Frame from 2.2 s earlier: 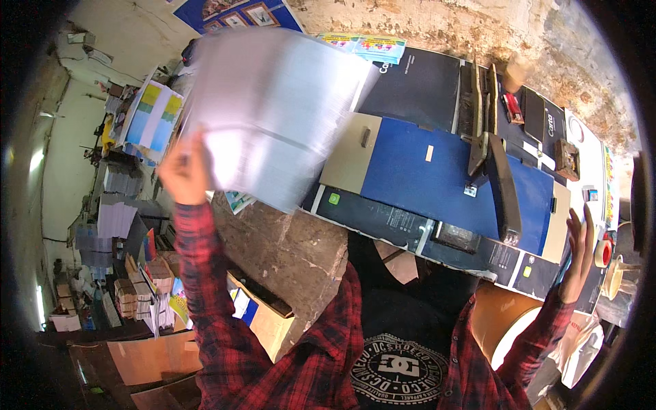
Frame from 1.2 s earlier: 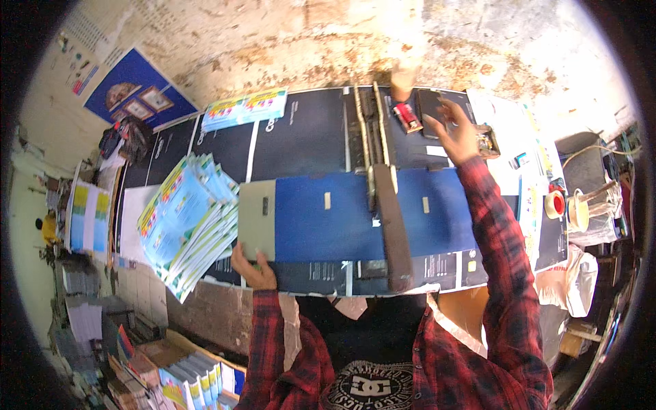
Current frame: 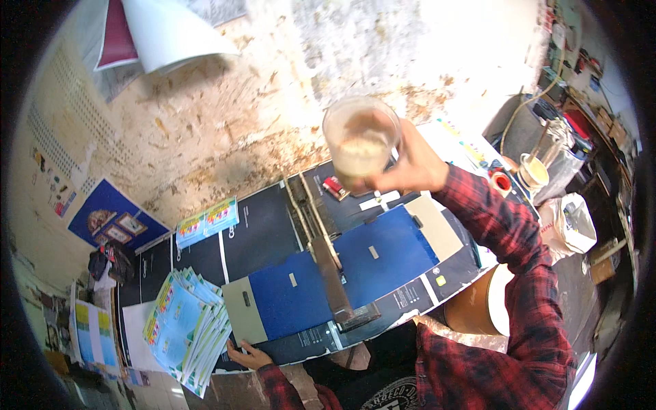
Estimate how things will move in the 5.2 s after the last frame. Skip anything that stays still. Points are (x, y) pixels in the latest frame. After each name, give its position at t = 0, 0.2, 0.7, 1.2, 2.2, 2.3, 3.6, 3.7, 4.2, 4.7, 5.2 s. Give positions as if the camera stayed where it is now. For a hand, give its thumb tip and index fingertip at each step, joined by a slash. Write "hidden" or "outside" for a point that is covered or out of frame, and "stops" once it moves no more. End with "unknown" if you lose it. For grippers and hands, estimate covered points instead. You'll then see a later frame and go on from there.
clear plastic cup: (362, 141) (446, 275) outside outside outside outside (460, 384) (461, 384) (468, 395) (468, 405) (471, 397)
right hand: (359, 184)/(348, 127) (453, 311)/(424, 219) outside/(430, 400) outside outside outside (461, 369)/(435, 339) (458, 371)/(440, 341) (448, 363)/(443, 358) (448, 374)/(433, 405) (445, 362)/(432, 392)

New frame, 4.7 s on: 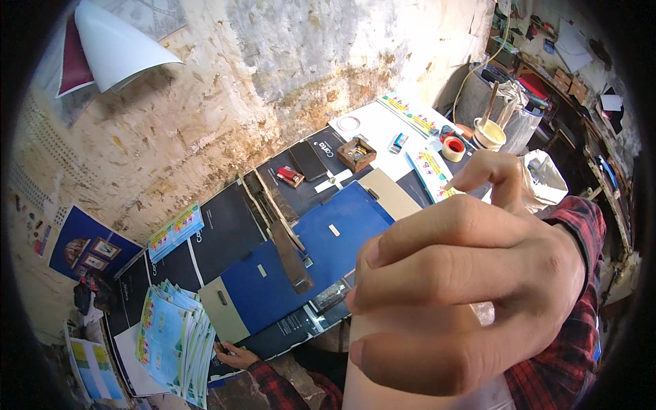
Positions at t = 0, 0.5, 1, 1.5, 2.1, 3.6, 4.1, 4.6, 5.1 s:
clear plastic cup: (420, 343) (415, 330) (395, 274) (350, 177) (267, 135) (270, 149) stops
light blue printed booklet: (433, 172) (433, 172) (433, 172) (433, 172) (433, 172) (433, 172) (433, 172) (355, 170) (372, 187)
left hand: (222, 344)/(215, 345) (223, 344)/(215, 345) (223, 347)/(215, 348) (221, 357)/(215, 357) (223, 359)/(218, 359) (219, 360)/(214, 353) (231, 404)/(232, 396) outside/(239, 402) (292, 398)/(304, 377)
right hand: (389, 310)/(368, 340) (372, 290)/(350, 316) (355, 237)/(340, 243) (345, 199)/(319, 147) (263, 151)/(274, 128) (435, 299)/(437, 299) (458, 173)/(456, 179) (435, 186)/(456, 183) (437, 180)/(454, 173)

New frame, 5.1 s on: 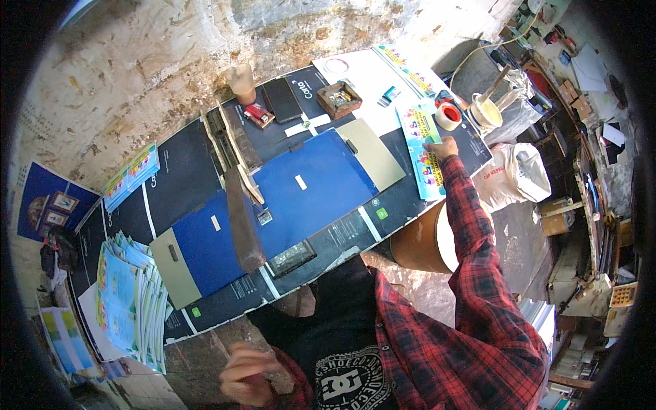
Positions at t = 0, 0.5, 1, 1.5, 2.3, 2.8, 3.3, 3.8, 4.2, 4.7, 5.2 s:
light blue printed booklet: (422, 152) (413, 242) (304, 226) (282, 220) (298, 207) (299, 203) (303, 205) (303, 203) (305, 202) (305, 204) (298, 205)
left hand: (244, 387)/(256, 363) (381, 291)/(343, 241) (257, 263)/(259, 256) (217, 250)/(223, 248) (232, 235)/(237, 236) (239, 232)/(244, 233) (244, 232)/(247, 235) stops
right hand: (421, 145)/(440, 141) (430, 230)/(427, 216) (295, 202)/(291, 184) (275, 208)/(283, 181) (296, 193)/(305, 165) (299, 191)/(305, 163) (286, 201)/(299, 163) (287, 201)/(299, 163) (284, 200)/(298, 163) (287, 200)/(299, 162) (303, 201)/(302, 157)

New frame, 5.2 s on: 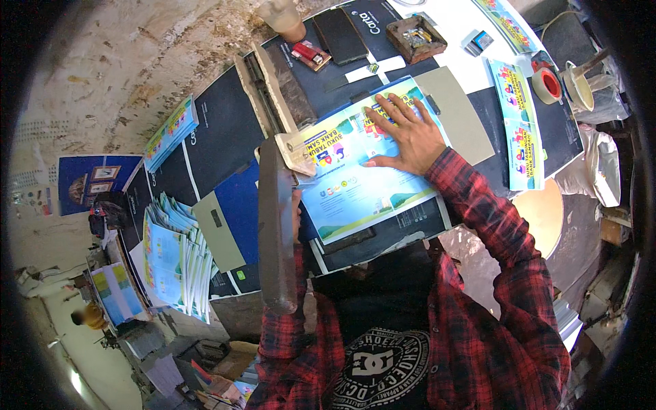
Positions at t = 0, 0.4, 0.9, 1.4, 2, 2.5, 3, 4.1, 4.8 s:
light blue printed booklet: (364, 162) (373, 160) (369, 160) (379, 145) (377, 150) (376, 148) (372, 157) (370, 160) (365, 159)
left hand: (299, 190)/(295, 196) (301, 187)/(298, 192) (288, 229)/(266, 220) (204, 396)/(199, 373) (276, 303)/(294, 279) (297, 304)/(296, 311) (334, 211)/(304, 188) (325, 216)/(304, 188) (327, 205)/(307, 179)
right hand: (369, 165)/(370, 108) (359, 158)/(356, 127) (333, 172)/(326, 145) (351, 157)/(345, 131) (341, 158)/(342, 140) (341, 161)/(345, 143) (348, 161)/(340, 133) (393, 134)/(395, 102) (208, 192)/(225, 137)

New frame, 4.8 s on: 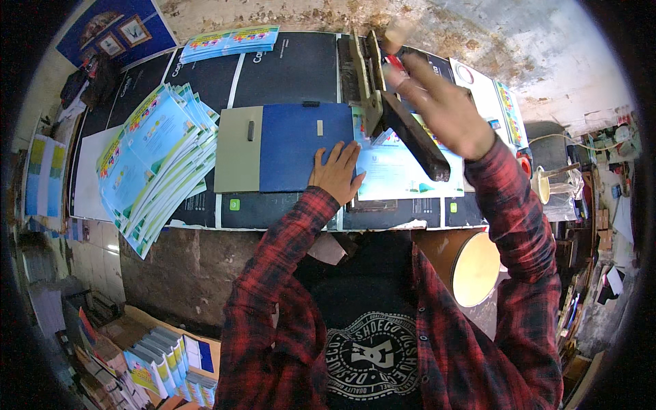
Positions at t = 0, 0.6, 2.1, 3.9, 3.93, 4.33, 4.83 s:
light blue printed booklet: (408, 154) (408, 156) (412, 144) (387, 148) stops
long metal stapler lever: (415, 138) (396, 145) (416, 140) stops
left hand: (361, 174)/(356, 146) (363, 174)/(358, 148) (297, 241)/(310, 228) (361, 181)/(347, 153) stops
right hand: (402, 83)/(401, 69) (368, 172)/(394, 129) (466, 188)/(478, 177) (426, 160)/(450, 145) (425, 160)/(449, 145) (423, 160)/(448, 145) (431, 104)/(456, 75)

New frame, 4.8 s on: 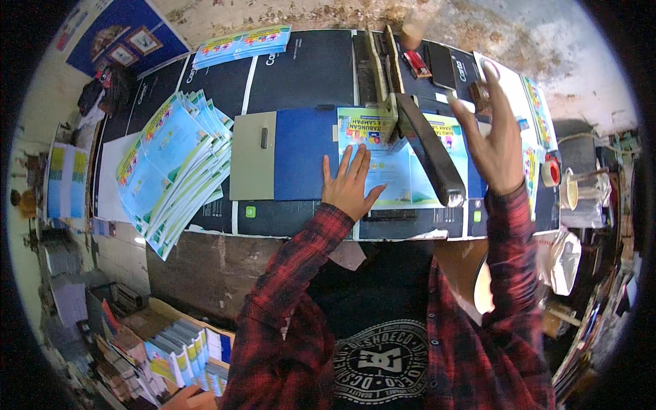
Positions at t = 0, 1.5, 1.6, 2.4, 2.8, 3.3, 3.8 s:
light blue printed booklet: (402, 159) (408, 158) (404, 158) (367, 157) (375, 159) (370, 159) hidden
left hand: (381, 186)/(365, 152) (337, 147)/(334, 154) (328, 147)/(325, 153) (289, 150)/(290, 156) (368, 185)/(359, 153) (376, 184)/(364, 155) unknown
right hand: (449, 108)/(477, 73) (426, 168)/(445, 145) (418, 169)/(438, 145) (383, 169)/(402, 142) (390, 172)/(404, 141) (386, 173)/(401, 145) (398, 107)/(422, 76)

